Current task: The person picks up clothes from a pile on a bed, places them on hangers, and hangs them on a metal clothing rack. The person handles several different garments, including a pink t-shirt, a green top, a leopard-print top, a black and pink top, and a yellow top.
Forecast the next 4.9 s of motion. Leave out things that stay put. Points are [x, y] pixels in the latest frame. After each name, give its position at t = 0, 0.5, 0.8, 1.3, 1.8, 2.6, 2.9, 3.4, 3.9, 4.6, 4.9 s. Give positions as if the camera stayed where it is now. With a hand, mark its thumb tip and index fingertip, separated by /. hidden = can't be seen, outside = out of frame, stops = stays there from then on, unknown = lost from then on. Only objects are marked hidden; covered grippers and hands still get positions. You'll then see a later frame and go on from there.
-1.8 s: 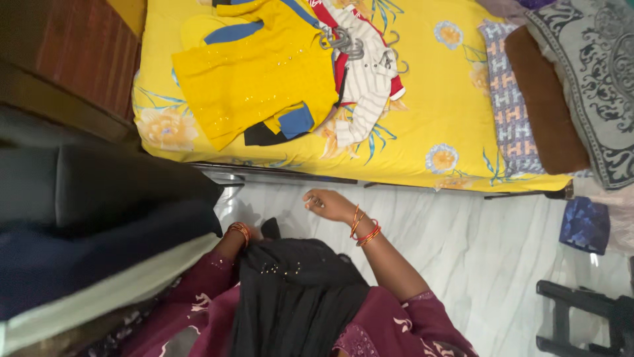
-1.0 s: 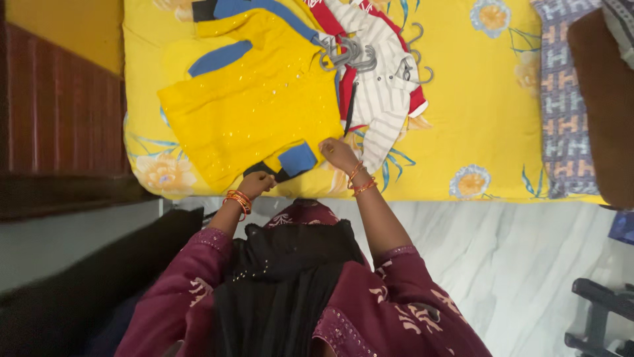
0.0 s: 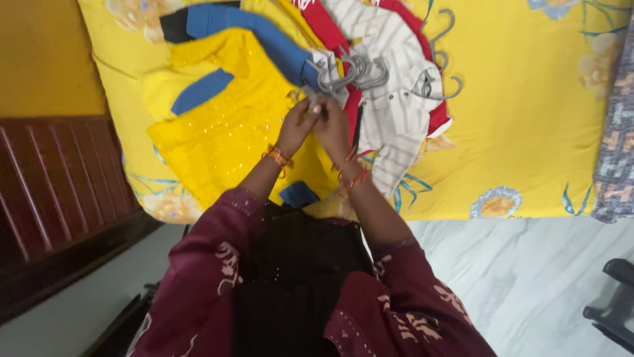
yellow sequined top: [238, 134] [206, 130] [206, 130] [202, 131] [210, 123] [206, 122] [203, 125] [193, 137] [195, 137] [201, 127] [201, 128]
blue knit sweater: [277, 48] [277, 48] [284, 79] [239, 66] [249, 50] [247, 46] [240, 50] [201, 60] [202, 61] [228, 41] [225, 49]
yellow polo shirt: [292, 22] [292, 22] [292, 22] [292, 22] [284, 48] [258, 20] [250, 24] [200, 40] [199, 39] [237, 9] [227, 20]
blue knit sweater: hidden hidden hidden hidden hidden [298, 60] [297, 70] [221, 45] [224, 49] [257, 35] [246, 30]
yellow polo shirt: hidden hidden hidden hidden hidden [293, 8] [293, 8] [293, 8] [293, 8] [298, 79] [263, 38]
left hand: [316, 106]/[317, 95] [264, 104]/[276, 102] [274, 104]/[284, 95] [262, 114]/[270, 119] [286, 114]/[289, 109] [271, 105]/[266, 100] [263, 111]/[268, 103] [254, 127]/[252, 112] [246, 118]/[254, 115] [269, 107]/[269, 101] [272, 113]/[269, 100]
right hand: [314, 107]/[317, 103] [355, 68]/[365, 69] [333, 82]/[335, 82] [322, 94]/[326, 90] [337, 72]/[345, 73] [344, 74]/[357, 63] [343, 68]/[349, 66] [258, 127]/[254, 108] [288, 115]/[283, 110] [349, 68]/[351, 67] [292, 101]/[293, 94]

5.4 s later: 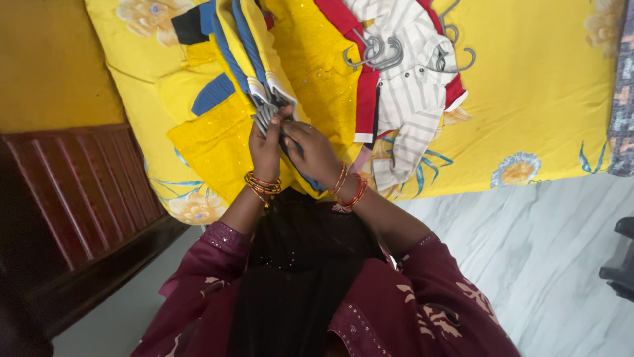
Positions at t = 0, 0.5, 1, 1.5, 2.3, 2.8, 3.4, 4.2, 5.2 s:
yellow sequined top: [216, 144] [190, 158] [120, 152] [168, 152] [231, 127] [222, 109] [225, 120] [226, 124] [229, 117]
blue knit sweater: [230, 60] [183, 90] [110, 125] [153, 110] [242, 53] [231, 48] [232, 53] [232, 56] [232, 48]
yellow polo shirt: [236, 45] [188, 72] [116, 97] [162, 76] [250, 29] [237, 26] [238, 33] [243, 32] [243, 28]
blue knit sweater: [251, 48] [201, 78] [138, 98] [191, 78] [272, 32] [257, 29] [258, 32] [265, 29] [263, 28]
yellow polo shirt: [269, 55] [235, 82] [202, 112] [232, 107] [282, 82] [269, 70] [258, 45] [260, 38] [257, 36]
yellow sequined top: [317, 69] [317, 69] [317, 69] [317, 69] [317, 69] [317, 69] [274, 67] [287, 72] [271, 43]
red printed t-shirt: [365, 79] [365, 79] [365, 79] [365, 79] [365, 79] [365, 79] [365, 79] [365, 79] [300, 78]
left hand: [275, 118]/[282, 110] [222, 140]/[232, 138] [169, 163]/[176, 159] [219, 137]/[217, 135] [274, 99]/[275, 100] [260, 100]/[261, 100] [279, 97]/[277, 90] [281, 97]/[280, 100] [283, 102]/[279, 99]
right hand: [288, 141]/[284, 125] [262, 202]/[280, 152] [252, 234]/[247, 184] [276, 219]/[275, 172] [343, 116]/[345, 109] [348, 89]/[352, 83] [294, 117]/[294, 91] [373, 61]/[377, 64] [365, 69]/[366, 67]

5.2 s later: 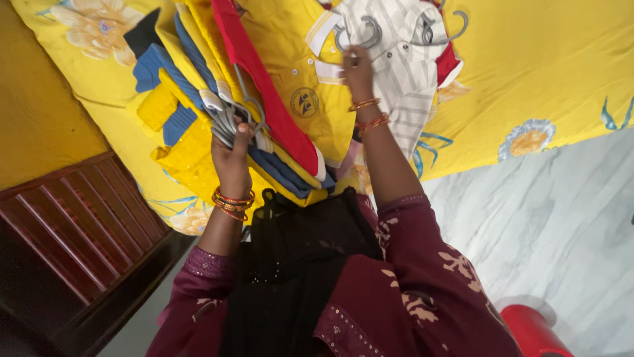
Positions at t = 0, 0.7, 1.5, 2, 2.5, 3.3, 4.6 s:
yellow sequined top: [188, 154] [191, 153] [148, 135] [182, 254] [149, 307] [178, 274] [220, 121]
blue knit sweater: [173, 79] [180, 84] [143, 105] hidden hidden hidden [220, 18]
yellow polo shirt: [180, 55] [182, 57] [142, 86] hidden hidden hidden hidden
blue knit sweater: [196, 58] [197, 57] [154, 80] [53, 162] outside outside hidden
yellow polo shirt: [206, 50] [204, 49] [166, 74] hidden hidden hidden hidden
yellow sequined top: [220, 60] [202, 77] [181, 97] hidden hidden hidden hidden
red printed t-shirt: [263, 89] [216, 53] [175, 63] [61, 143] outside [113, 258] outside
yellow polo shirt with logo: [297, 74] [244, 62] [240, 113] [171, 155] [107, 220] [124, 189] outside
black and pink top: hidden [299, 84] [299, 84] [265, 120] outside [442, 279] [562, 137]
left hand: [244, 125]/[241, 122] [250, 123]/[245, 115] [191, 154]/[187, 152] [102, 232]/[99, 227] outside/[0, 345] [55, 258]/[51, 266] [302, 43]/[294, 57]
right hand: [341, 54]/[343, 50] [275, 124]/[276, 120] [360, 52]/[367, 52] [331, 54]/[333, 53] [290, 85]/[292, 82] outside outside

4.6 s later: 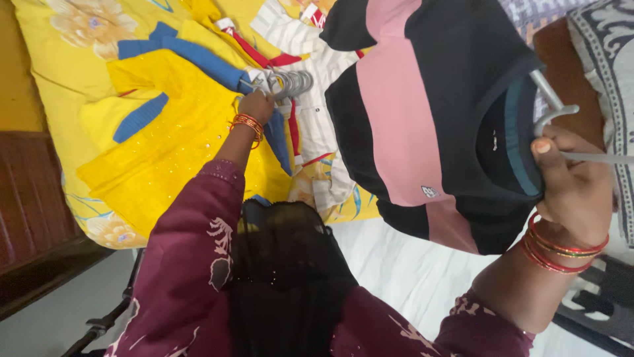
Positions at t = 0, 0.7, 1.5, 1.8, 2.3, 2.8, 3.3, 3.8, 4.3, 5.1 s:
yellow sequined top: [178, 139] [211, 189] stops
blue knit sweater: [203, 60] [257, 246] stops
black and pink top: [431, 124] [349, 299] outside outside outside outside outside outside outside outside
left hand: [271, 91]/[262, 102] [256, 182]/[226, 151] outside outside outside outside outside outside outside outside
right hand: [541, 141]/[534, 158] [474, 245]/[469, 231] outside outside outside outside outside outside outside outside

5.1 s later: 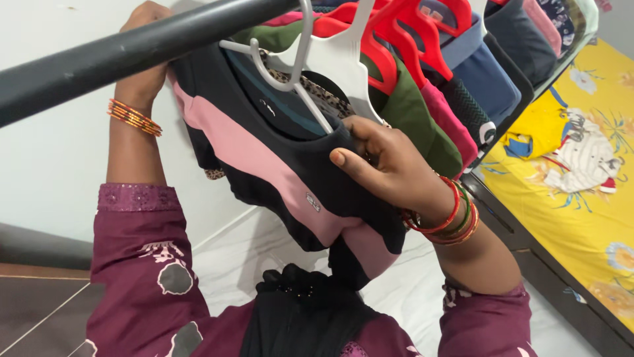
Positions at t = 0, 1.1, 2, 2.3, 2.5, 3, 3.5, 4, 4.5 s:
black and pink top: [282, 164] [378, 201] hidden hidden hidden hidden hidden hidden hidden
left hand: [183, 32]/[178, 33] [512, 284]/[531, 264] [550, 162]/[561, 154] [561, 158]/[569, 147] [564, 152]/[571, 142] [598, 133]/[603, 124] [601, 122]/[604, 117] [575, 115]/[576, 113] [549, 118]/[555, 119]
right hand: [336, 161]/[342, 151] [466, 269]/[458, 225] [556, 197]/[555, 183] [567, 188]/[562, 180] [573, 181]/[567, 174] [599, 157]/[590, 154] [588, 146]/[580, 146] [563, 137]/[554, 139] [537, 145]/[541, 145]

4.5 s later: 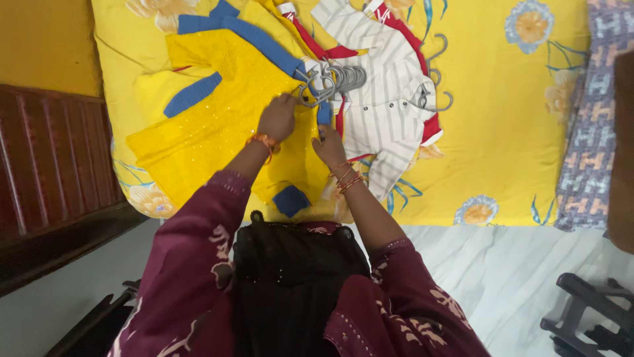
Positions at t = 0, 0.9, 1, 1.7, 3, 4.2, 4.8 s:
yellow sequined top: [228, 129] [249, 152] [247, 149] [227, 205] outside outside outside
left hand: [290, 115]/[300, 103] [251, 89]/[256, 87] [244, 93]/[250, 90] [176, 175]/[183, 172] outside outside outside
right hand: [314, 139]/[321, 127] [301, 151]/[307, 144] [299, 153]/[305, 146] [291, 220]/[294, 208] outside outside outside

